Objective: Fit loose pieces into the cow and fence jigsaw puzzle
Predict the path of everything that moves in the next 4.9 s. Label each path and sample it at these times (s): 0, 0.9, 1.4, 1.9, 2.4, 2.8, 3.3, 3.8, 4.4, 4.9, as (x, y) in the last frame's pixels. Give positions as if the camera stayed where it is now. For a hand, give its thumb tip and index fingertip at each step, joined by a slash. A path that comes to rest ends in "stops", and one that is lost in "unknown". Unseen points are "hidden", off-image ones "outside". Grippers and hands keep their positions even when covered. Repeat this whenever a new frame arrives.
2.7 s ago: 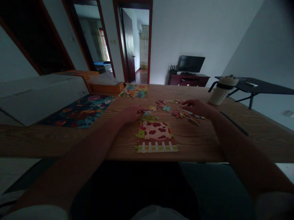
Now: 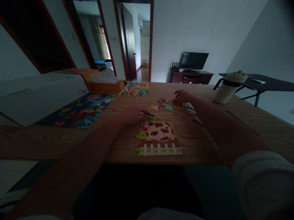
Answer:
cow and fence puzzle section: (158, 135) (158, 135) (155, 140) (155, 145) stops
dark green multicolored puzzle piece: (143, 113) (144, 110) (143, 109) (132, 113) stops
light blue puzzle piece: (150, 117) (150, 117) (150, 117) (149, 117) (148, 117) (144, 116) (147, 116) stops
left hand: (147, 115)/(151, 115) (146, 111)/(148, 111) (148, 112)/(152, 110) (154, 115)/(161, 111) (154, 119)/(156, 116) (147, 121)/(148, 117) (147, 123)/(147, 119) (147, 125)/(148, 118) stops
right hand: (175, 99)/(174, 94) (163, 121)/(161, 121) (160, 124)/(159, 123) (164, 117)/(158, 110) (167, 113)/(164, 112) (168, 114)/(164, 113) (168, 112)/(166, 111) (163, 118)/(162, 117) stops

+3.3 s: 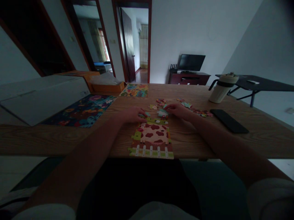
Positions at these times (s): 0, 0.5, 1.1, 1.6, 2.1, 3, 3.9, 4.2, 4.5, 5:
cow and fence puzzle section: (153, 138) (153, 138) (153, 138) (153, 138) (153, 138) (153, 138) (153, 138) (153, 138) (160, 137) (160, 135)
left hand: (146, 122)/(147, 118) (147, 124)/(147, 117) (147, 125)/(147, 117) (147, 124)/(148, 117) (146, 127)/(148, 117) (135, 111)/(134, 107) (133, 118)/(134, 110) (132, 117)/(133, 109) (150, 128)/(153, 116) (155, 131)/(159, 118)
right hand: (166, 111)/(164, 111) (162, 117)/(161, 116) (161, 116)/(162, 116) (162, 117)/(161, 116) (160, 117)/(161, 114) (186, 98)/(185, 98) (186, 100)/(186, 100) (202, 98)/(202, 98) (202, 110)/(202, 107) (196, 115)/(194, 111)

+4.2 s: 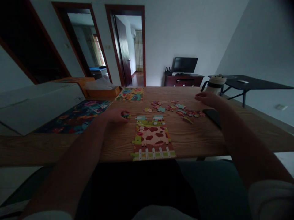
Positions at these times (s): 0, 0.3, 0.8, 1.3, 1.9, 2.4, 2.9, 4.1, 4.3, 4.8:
left hand: (129, 121)/(129, 113) (146, 130)/(149, 119) (151, 133)/(155, 121) (148, 123)/(149, 115) (139, 121)/(140, 116) stops
right hand: (195, 100)/(195, 99) (196, 111)/(196, 108) (191, 116)/(189, 112) (189, 111)/(192, 107) (168, 110)/(166, 107) (156, 106)/(157, 103) (158, 104)/(156, 102) (177, 104)/(179, 105) unknown

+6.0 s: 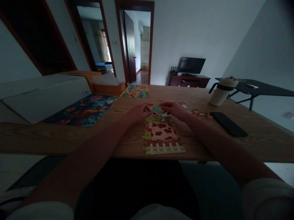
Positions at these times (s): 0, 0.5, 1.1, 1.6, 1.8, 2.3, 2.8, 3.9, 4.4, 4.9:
cow and fence puzzle section: (162, 135) (162, 135) (162, 135) (162, 135) (162, 135) (162, 135) (162, 135) (169, 136) stops
teal puzzle piece: (156, 109) (155, 109) (147, 106) (145, 104) (145, 107) (140, 112) (140, 113) (146, 114) stops
left hand: (152, 112)/(153, 106) (153, 111)/(153, 107) (144, 106)/(146, 103) (141, 104)/(143, 101) (140, 105)/(143, 103) (138, 111)/(140, 111) (143, 115)/(143, 114) (149, 116)/(150, 114) (145, 115)/(147, 111) (133, 118)/(134, 111)
right hand: (161, 108)/(159, 107) (160, 108)/(159, 107) (202, 88)/(201, 85) (181, 107)/(180, 106) (178, 109)/(178, 108) (177, 110)/(177, 110) (160, 120)/(156, 114) (165, 125)/(160, 120) (156, 125)/(154, 115) (157, 125)/(155, 115)

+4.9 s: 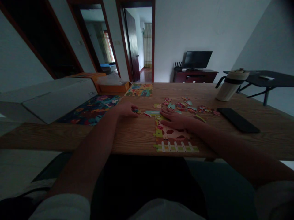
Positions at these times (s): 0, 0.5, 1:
right hand: (161, 123)/(158, 112) (162, 120)/(159, 111) (201, 94)/(200, 92)

